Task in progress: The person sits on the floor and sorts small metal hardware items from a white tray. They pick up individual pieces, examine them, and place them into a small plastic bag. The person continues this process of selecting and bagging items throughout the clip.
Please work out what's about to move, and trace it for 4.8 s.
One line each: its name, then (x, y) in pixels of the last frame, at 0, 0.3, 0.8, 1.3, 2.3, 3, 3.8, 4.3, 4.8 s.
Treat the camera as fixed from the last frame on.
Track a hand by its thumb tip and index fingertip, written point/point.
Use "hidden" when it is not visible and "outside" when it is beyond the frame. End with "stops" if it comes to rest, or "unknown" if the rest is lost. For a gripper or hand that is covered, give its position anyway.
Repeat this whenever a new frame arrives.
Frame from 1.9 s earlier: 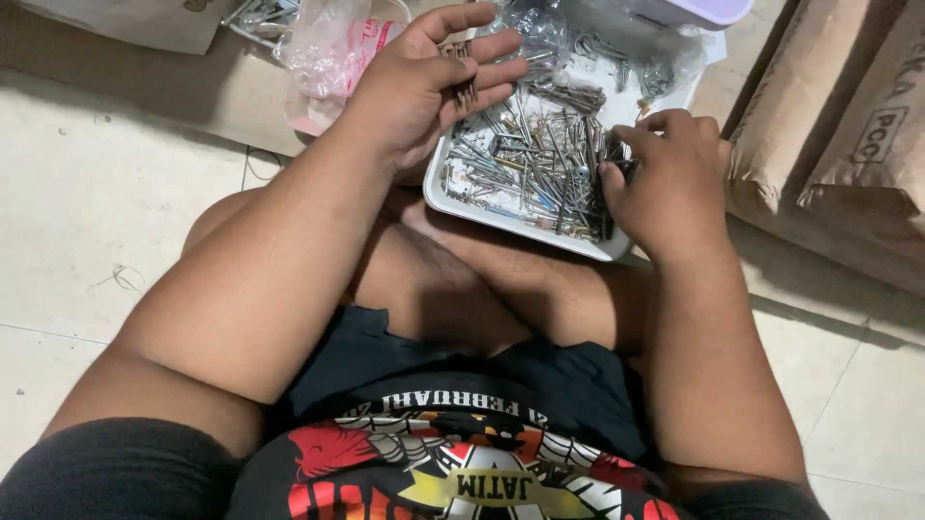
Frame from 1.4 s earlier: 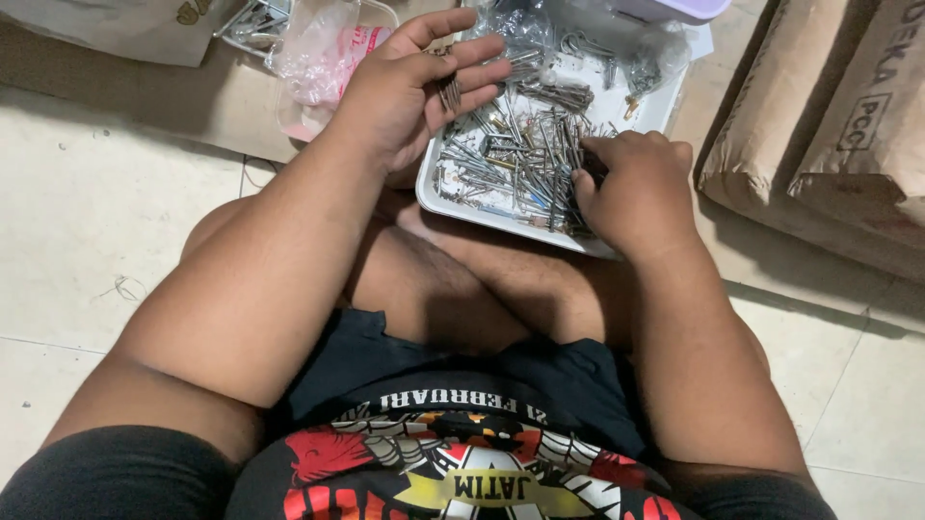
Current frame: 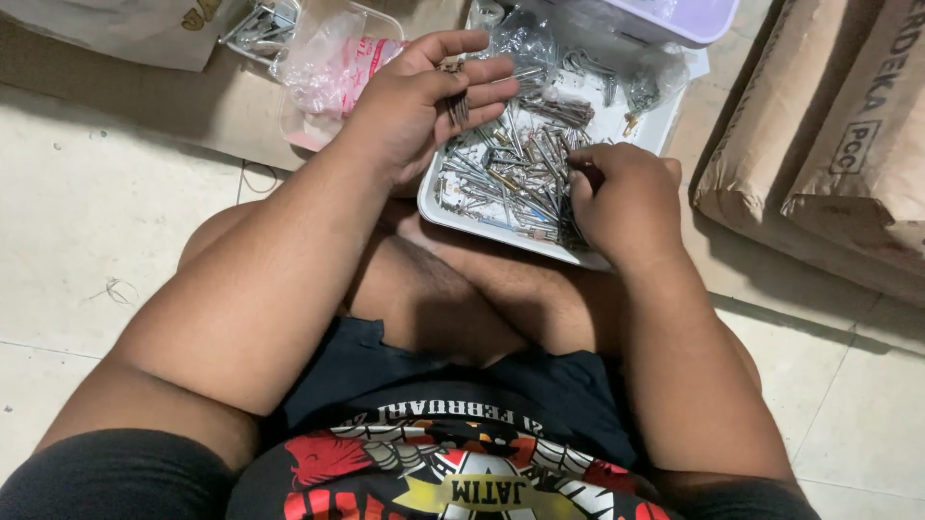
bunch of rusty nails: (455, 95) (456, 99) (459, 104) (458, 107) (457, 104) (456, 108) (456, 108) (455, 114) (458, 124)
long rusty nail: hidden hidden hidden hidden hidden (515, 185) (542, 140) (586, 101) (590, 98)
left hand: (458, 84)/(481, 37) (456, 80)/(479, 36) (464, 93)/(486, 47) (457, 94)/(484, 49) (456, 91)/(481, 45) (455, 97)/(480, 52) (454, 100)/(481, 54) (453, 102)/(479, 57) (464, 108)/(476, 60)
right hand: (581, 182)/(577, 162) (586, 169)/(586, 156) (588, 173)/(582, 164) (588, 174)/(578, 142) (611, 175)/(622, 182) (528, 187)/(535, 203) (554, 168)/(558, 173) (612, 101)/(628, 89) (605, 209)/(611, 187)

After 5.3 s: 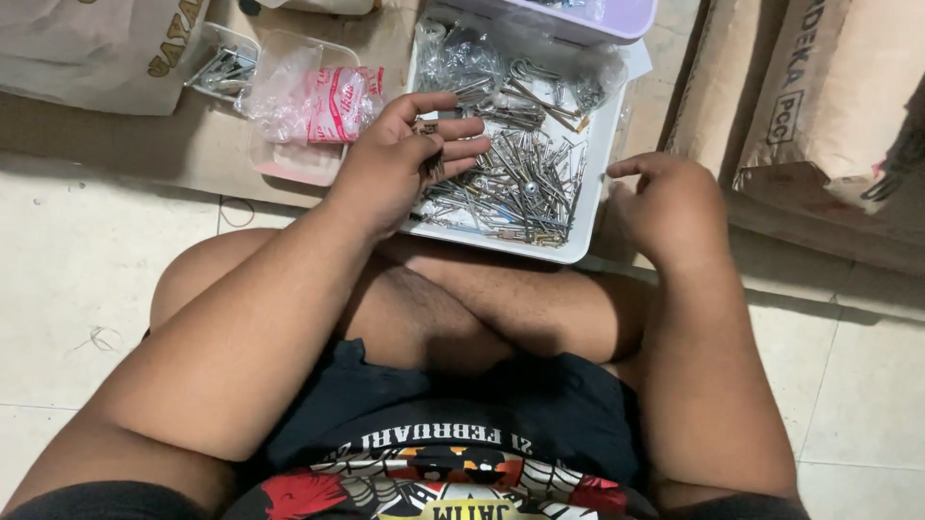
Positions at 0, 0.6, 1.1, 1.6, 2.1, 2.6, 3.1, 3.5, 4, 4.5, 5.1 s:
bunch of rusty nails: (431, 153) (438, 156) (450, 162) (463, 169) (478, 187) (482, 185) (459, 166) (453, 159) (456, 165) (451, 163) (430, 142)
thin rusty nail: hidden hidden hidden (542, 168) (488, 178) (490, 181) hidden hidden hidden hidden hidden
left hand: (435, 142)/(453, 100) (439, 143)/(459, 101) (448, 146)/(472, 93) (459, 145)/(485, 106) (469, 162)/(494, 119) (474, 164)/(496, 121) (460, 143)/(475, 103) (466, 163)/(480, 105) (469, 143)/(488, 117) (460, 137)/(481, 111) (428, 106)/(454, 85)
right hand: (623, 195)/(614, 180) (584, 188)/(586, 164) (579, 175)/(585, 174) (556, 176)/(549, 174) (507, 193)/(499, 188) (521, 193)/(510, 196) (567, 187)/(556, 181) (594, 189)/(604, 169) (613, 169)/(616, 156) (588, 167)/(594, 161) (555, 204)/(570, 192)

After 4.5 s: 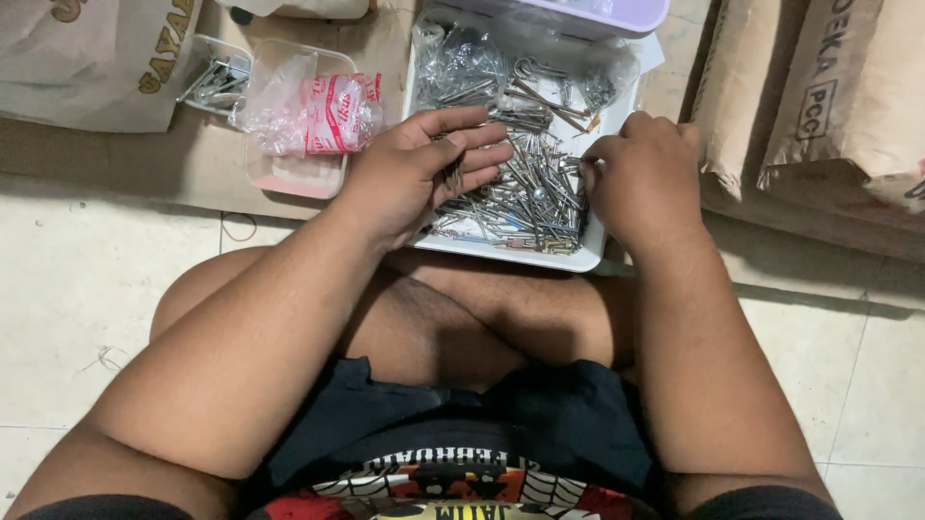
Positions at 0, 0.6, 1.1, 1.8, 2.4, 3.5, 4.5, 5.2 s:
bunch of rusty nails: (451, 168) (429, 147) (432, 149) (451, 165) (487, 189) (414, 136) (409, 134) (407, 130)
thin rusty nail: hidden hidden hidden (552, 147) (500, 175) hidden hidden hidden
left hand: (459, 141)/(480, 114) (426, 111)/(452, 89) (429, 114)/(453, 94) (452, 130)/(479, 106) (482, 156)/(511, 131) (412, 96)/(425, 75) (401, 94)/(419, 72) (402, 91)/(418, 69)
right hand: (593, 166)/(599, 159) (560, 205)/(575, 192) (565, 187)/(566, 159) (563, 152)/(559, 149) (519, 185)/(519, 172) (586, 148)/(586, 142) (598, 130)/(601, 113) (564, 231)/(597, 204)

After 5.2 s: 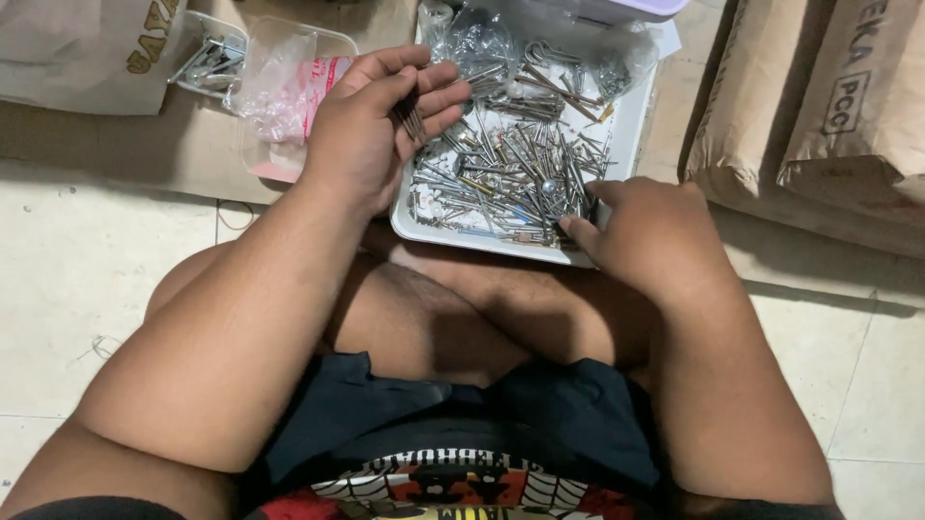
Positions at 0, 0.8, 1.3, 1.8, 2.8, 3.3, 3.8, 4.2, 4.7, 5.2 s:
right hand: (569, 223)/(602, 195) (561, 198)/(564, 184) (542, 178)/(542, 169) (564, 184)/(558, 187) (571, 213)/(554, 190) (610, 171)/(618, 160) (587, 205)/(591, 184) (609, 192)/(611, 159) (609, 137)/(624, 100) (609, 109)/(614, 70)

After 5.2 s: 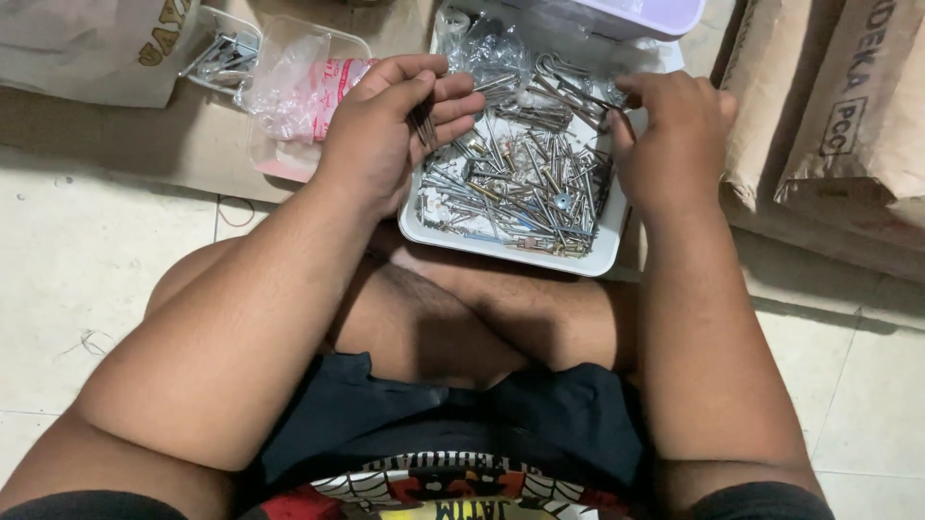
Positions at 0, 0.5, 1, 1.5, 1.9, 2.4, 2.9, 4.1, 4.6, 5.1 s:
bunch of rusty nails: (423, 124) (415, 107) (417, 113) (420, 119) (418, 119) (420, 124) (417, 120) (413, 123) stops
left hand: (423, 80)/(439, 63) (408, 59)/(430, 41) (412, 65)/(431, 49) (416, 74)/(434, 58) (413, 72)/(432, 59) (417, 77)/(435, 64) (415, 71)/(433, 58) (416, 78)/(429, 66) (405, 83)/(416, 59) (409, 85)/(414, 62)
right hand: (617, 119)/(624, 81) (635, 192)/(635, 158) (607, 197)/(607, 193) (622, 164)/(617, 171) (631, 154)/(629, 155) (609, 120)/(605, 86) (599, 202)/(592, 185) (600, 106)/(610, 90) (622, 177)/(633, 158) (657, 413)/(677, 412)

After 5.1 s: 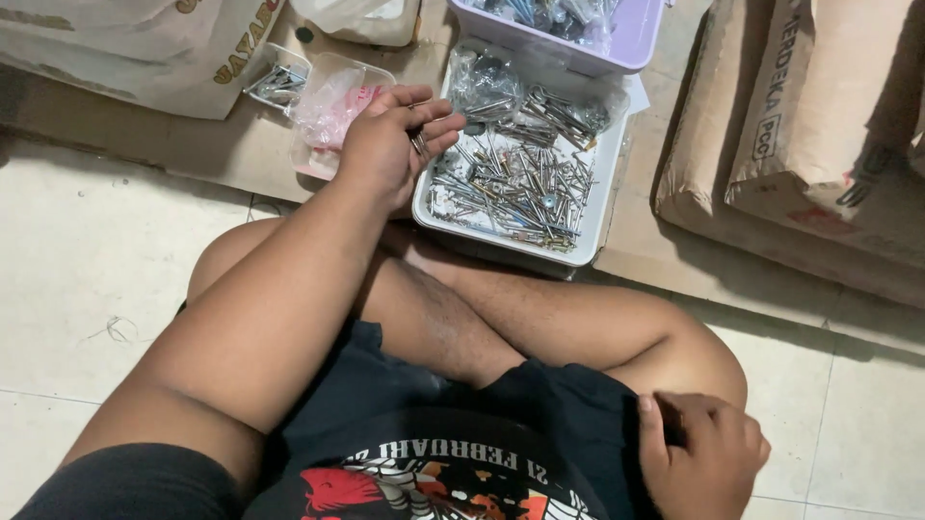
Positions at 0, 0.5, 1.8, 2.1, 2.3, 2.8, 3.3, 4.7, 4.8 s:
bunch of rusty nails: (418, 140) (420, 140) (419, 126) (428, 134) (428, 139) (433, 141) (443, 142) (465, 180) (457, 174)
left hand: (422, 110)/(425, 92) (428, 117)/(430, 98) (411, 98)/(425, 69) (423, 106)/(437, 78) (425, 111)/(436, 83) (432, 112)/(443, 87) (440, 114)/(454, 90) (466, 148)/(484, 129) (455, 131)/(475, 127)
right hand: (646, 404)/(665, 404) (763, 254)/(758, 314) (580, 218)/(580, 197) (562, 240)/(564, 210) (576, 216)/(575, 194) (544, 229)/(546, 203) (549, 224)/(544, 207) (533, 202)/(534, 194) (533, 203)/(534, 196)

